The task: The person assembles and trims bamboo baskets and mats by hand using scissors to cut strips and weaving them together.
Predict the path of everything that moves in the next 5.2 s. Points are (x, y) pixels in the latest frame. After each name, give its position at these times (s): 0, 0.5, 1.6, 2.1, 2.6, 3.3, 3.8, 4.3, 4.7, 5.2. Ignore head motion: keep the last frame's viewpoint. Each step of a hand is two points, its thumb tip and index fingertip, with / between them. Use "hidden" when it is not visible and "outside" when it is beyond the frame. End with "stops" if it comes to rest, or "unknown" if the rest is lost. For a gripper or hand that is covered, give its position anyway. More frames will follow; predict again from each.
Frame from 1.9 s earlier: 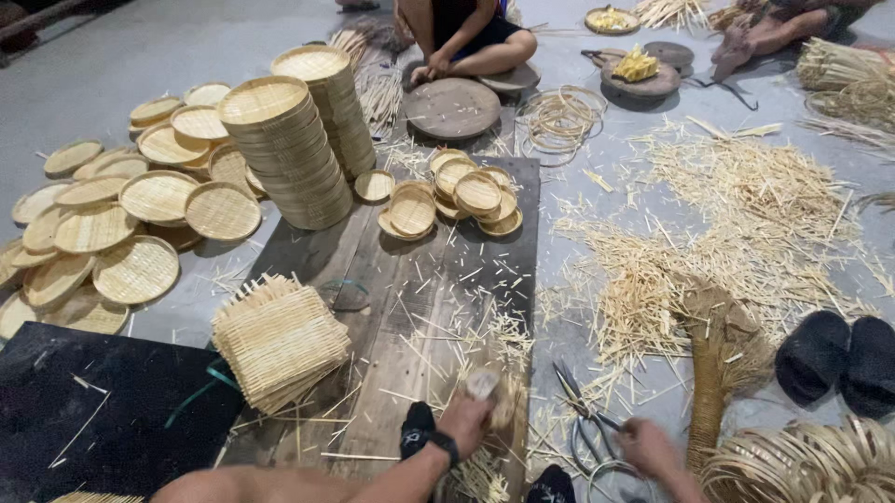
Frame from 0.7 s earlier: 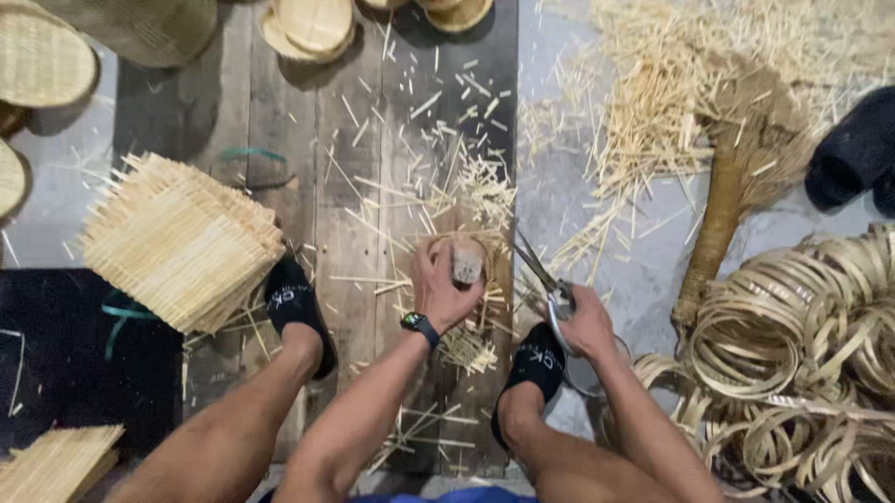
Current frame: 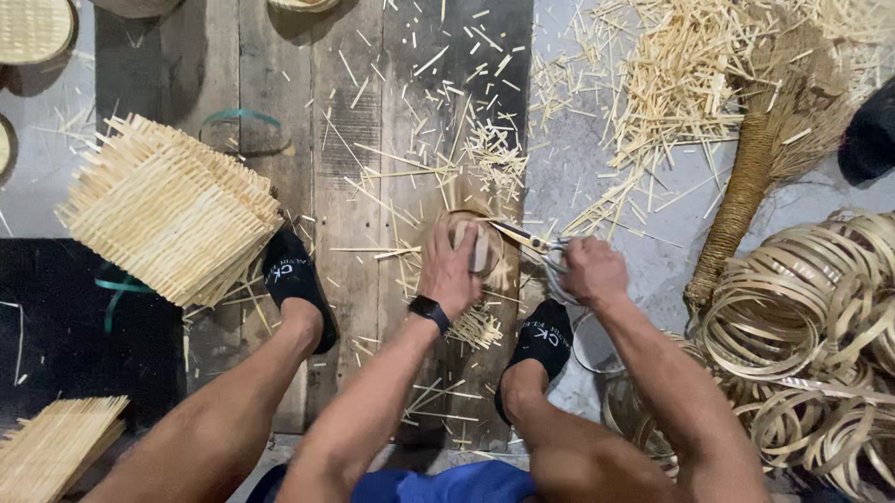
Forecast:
large metal scissors: (543, 249) (545, 247) (534, 252) (547, 258) (539, 251) (550, 248) (605, 245) (617, 227) stops
round wooden mold with block handle: (475, 247) (478, 249) (469, 255) (478, 263) (479, 261) (476, 260) (472, 266) (479, 283) (485, 259) (483, 236)
small round bamboo basket: (471, 240) (478, 241) (471, 245) (484, 251) (487, 248) (490, 246) (478, 259) (487, 266) (487, 270) (477, 251)
left hand: (477, 276)/(471, 221) (471, 272)/(478, 226) (474, 286)/(480, 256) (483, 283)/(470, 234) (467, 285)/(495, 240) (480, 290)/(499, 257) (455, 237)/(444, 227) (472, 243)/(474, 234) (452, 272)/(461, 268) (455, 247)/(454, 250)
right hand: (559, 263)/(577, 250) (557, 269)/(579, 254) (556, 269)/(571, 256) (564, 269)/(579, 261) (548, 276)/(566, 256) (560, 272)/(577, 250) (595, 270)/(623, 258) (506, 263)/(509, 259) (515, 273)/(512, 279) (516, 247)/(515, 254)

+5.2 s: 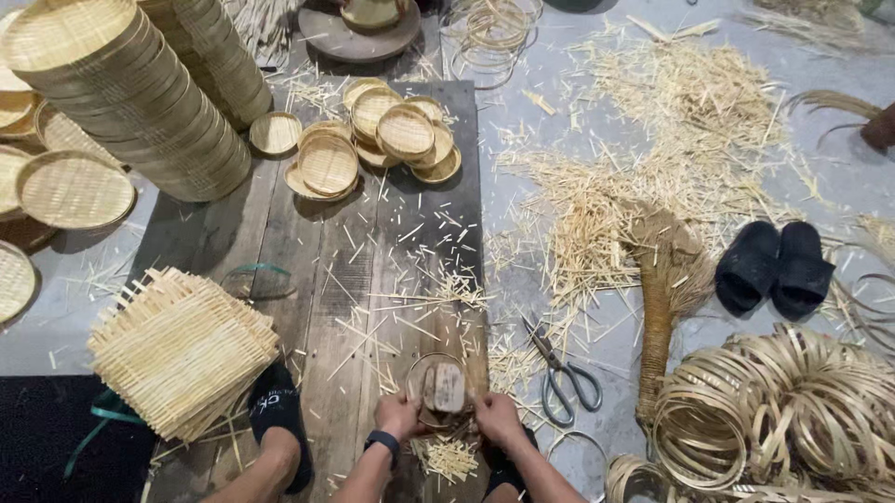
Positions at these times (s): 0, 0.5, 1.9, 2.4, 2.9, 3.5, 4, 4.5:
round wooden mold with block handle: (443, 387) (469, 377) (470, 404) (428, 381) (423, 376) (423, 376) hidden hidden
small round bamboo basket: (438, 387) (456, 367) (356, 168) stops
woven bamboo mat: (182, 349) (182, 349) (182, 349) (182, 349) (186, 340) (336, 322) (449, 389) (453, 382)
left hand: (419, 402)/(419, 405) (442, 375)/(441, 357) (379, 288)/(389, 296) (380, 362)/(372, 343) (181, 368)/(147, 375) (285, 333)/(270, 329) (418, 385)/(407, 385) (422, 381)/(410, 380)
right hand: (472, 396)/(472, 405) (460, 387)/(463, 390) (489, 405)/(480, 395) (464, 382)/(460, 382) (480, 380)/(467, 384) (486, 367)/(476, 371) (483, 393)/(482, 391) (558, 387)/(558, 384)

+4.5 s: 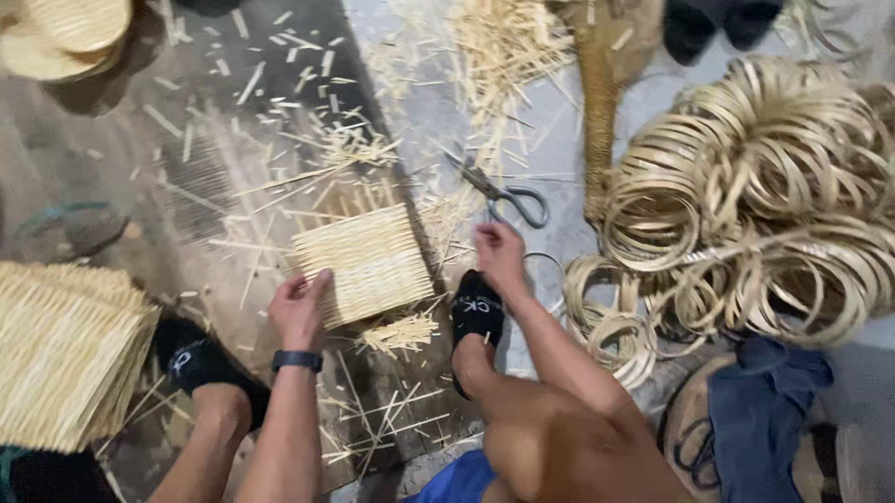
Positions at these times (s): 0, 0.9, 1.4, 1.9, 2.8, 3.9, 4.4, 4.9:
woven bamboo mat: (364, 263) (341, 270) (341, 270) (341, 270) (341, 270) (353, 233) (359, 239) (363, 235)
thin bamboo ring: (538, 282) (454, 201) (402, 329) (406, 311) (339, 289) (355, 234) (360, 239) (366, 240)
left hand: (326, 276)/(314, 277) (434, 243)/(435, 225) (330, 210)/(375, 258) (325, 219)/(357, 272) (264, 230)/(268, 250) (312, 238)/(303, 229) (325, 248)/(314, 243) (327, 247)/(317, 243)
right hand: (477, 233)/(477, 229) (449, 230)/(456, 218) (370, 292)/(354, 276) (362, 269)/(358, 250) (349, 219)/(367, 261) (389, 220)/(396, 211) (391, 226)/(399, 219) (400, 227)/(403, 223)

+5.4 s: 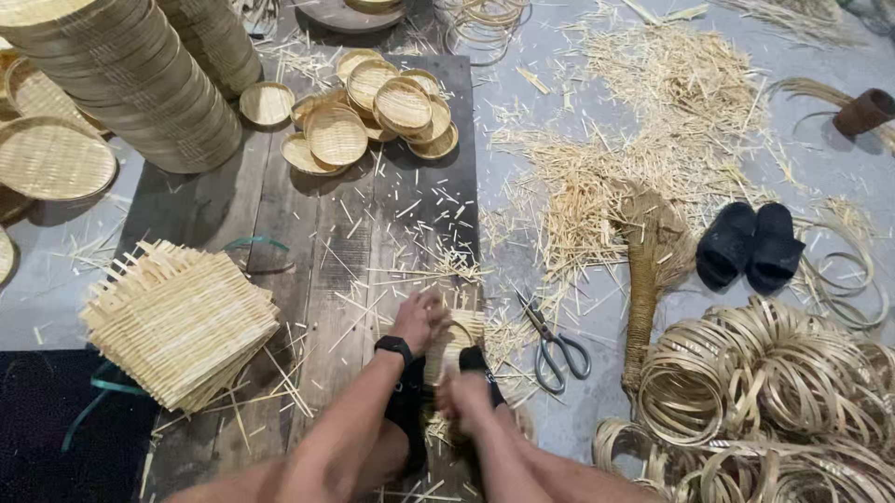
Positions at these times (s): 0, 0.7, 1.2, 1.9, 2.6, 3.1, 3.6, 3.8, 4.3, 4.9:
large metal scissors: (548, 340) (548, 340) (548, 340) (548, 340) (548, 340) (542, 344) (539, 361) (534, 383) (536, 397) (501, 375)
round wooden mold with block handle: hidden hidden hidden hidden hidden (454, 358) (435, 358) (433, 357) (437, 359) (439, 364)
woven bamboo mat: (453, 345) (454, 350) (452, 350) (444, 352) (438, 350) (461, 356) (435, 354) (429, 354) (435, 358) (440, 363)
thin bamboo ring: (447, 352) (452, 353) (449, 353) (444, 355) (438, 351) (459, 358) (435, 356) (429, 355) (435, 359) (440, 364)
left hand: (440, 323)/(437, 315) (449, 314)/(450, 311) (450, 312)/(445, 314) (430, 319)/(417, 311) (410, 325)/(393, 309) (435, 373)/(442, 358) (437, 405)/(443, 382) (453, 383)/(436, 338) (436, 377)/(447, 335) (422, 384)/(448, 354)
right hand: (449, 363)/(446, 388) (440, 381)/(437, 394) (466, 355)/(466, 367) (432, 312)/(438, 310) (470, 296)/(469, 287) (564, 357)/(569, 351) (541, 384)/(556, 373) (525, 396)/(533, 399) (519, 400)/(528, 416) (501, 385)/(522, 368)

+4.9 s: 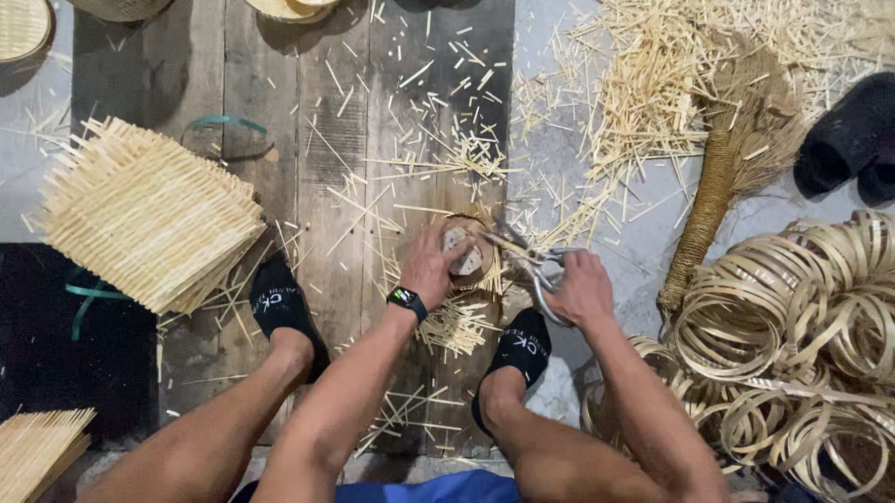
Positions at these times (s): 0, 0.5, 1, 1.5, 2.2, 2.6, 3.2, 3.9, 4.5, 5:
large metal scissors: (536, 263) (530, 261) (528, 252) (533, 256) (523, 253) (527, 257) (538, 255) (532, 247) (610, 234) (610, 234)
round wooden mold with block handle: (463, 253) (462, 255) (469, 246) (474, 252) (474, 257) (478, 264) (475, 263) (475, 269) (480, 271) (483, 269)
woven bamboo mat: (464, 250) (462, 252) (467, 250) (469, 254) (471, 258) (473, 260) (469, 258) (471, 266) (482, 263) (484, 260)
thin bamboo ring: (464, 250) (462, 252) (467, 250) (469, 254) (470, 258) (473, 260) (469, 258) (471, 266) (482, 263) (484, 260)
left hand: (443, 273)/(474, 242) (466, 282)/(482, 249) (466, 271)/(450, 223) (455, 274)/(470, 232) (484, 282)/(488, 248) (468, 290)/(493, 263) (467, 284)/(478, 240) (471, 287)/(495, 256) (482, 228)/(475, 222) (484, 228)/(480, 225)
right hand: (534, 279)/(562, 261) (537, 276)/(560, 266) (535, 273)/(560, 258) (546, 275)/(566, 262) (538, 275)/(556, 260) (531, 277)/(555, 260) (552, 267)/(565, 257) (547, 271)/(561, 255) (515, 257)/(513, 253) (507, 253)/(507, 257)

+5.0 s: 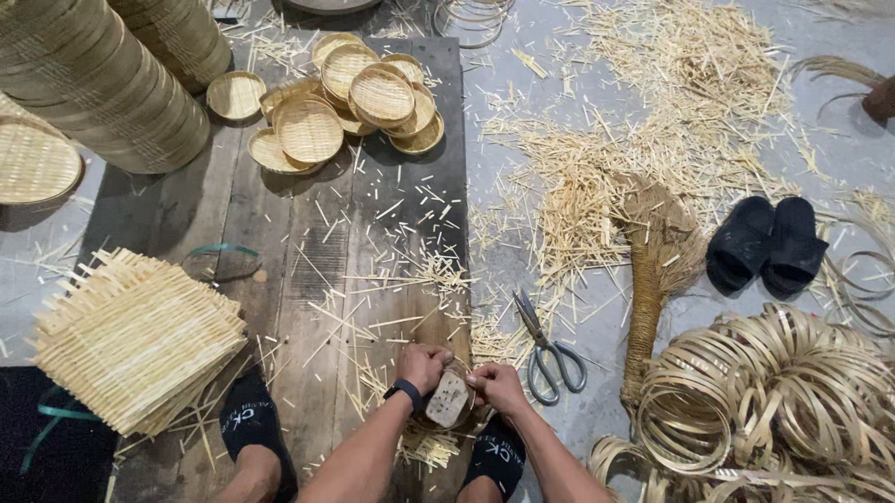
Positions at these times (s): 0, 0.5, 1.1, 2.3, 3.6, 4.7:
round wooden mold with block handle: (449, 395) (444, 376) (437, 364) (441, 384) (420, 355) hidden
woven bamboo mat: (449, 387) (441, 379) (433, 367) (430, 364) hidden hidden
thin bamboo ring: (449, 387) (441, 379) (433, 367) (430, 364) hidden hidden
woven bamboo mat: (140, 338) (140, 338) (140, 338) (140, 338) (134, 333) (406, 350)
left hand: (447, 355)/(443, 353) (420, 373)/(414, 385) (413, 385)/(424, 381) (422, 341)/(422, 341) (219, 330)/(193, 300) (401, 372)/(413, 360)
right hand: (470, 379)/(470, 383) (470, 381)/(471, 390) (461, 381)/(461, 387) (434, 391)/(443, 382) (449, 369)/(444, 369) (468, 340)/(455, 342)

